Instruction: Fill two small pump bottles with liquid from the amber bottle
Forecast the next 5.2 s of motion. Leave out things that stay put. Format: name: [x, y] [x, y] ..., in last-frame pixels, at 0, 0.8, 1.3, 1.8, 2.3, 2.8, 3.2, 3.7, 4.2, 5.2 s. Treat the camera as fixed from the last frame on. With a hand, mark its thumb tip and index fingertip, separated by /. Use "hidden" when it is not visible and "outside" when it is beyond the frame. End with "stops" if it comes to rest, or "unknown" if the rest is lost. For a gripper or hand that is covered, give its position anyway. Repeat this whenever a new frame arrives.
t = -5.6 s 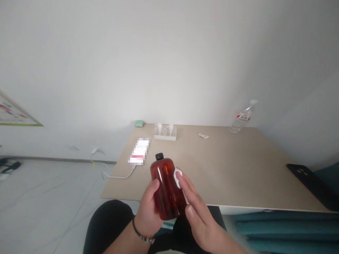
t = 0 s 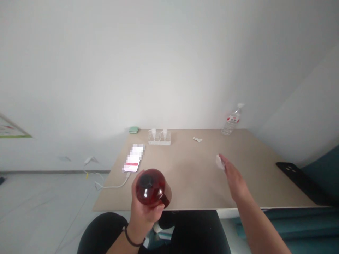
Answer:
amber bottle with black cap: [151, 188] [189, 166] [183, 136] [178, 134] stops
left hand: [162, 202]/[144, 175] [182, 193]/[168, 166] [175, 184]/[172, 170] [177, 186]/[174, 170] [177, 187]/[174, 170] [177, 187]/[174, 169] [140, 180]/[138, 168] [139, 178]/[132, 165] stops
right hand: [223, 162]/[214, 157] [187, 172]/[199, 154] [179, 136]/[189, 128] [176, 134]/[184, 126] [174, 136]/[182, 126] [179, 134]/[186, 127] [191, 135]/[188, 134] stops

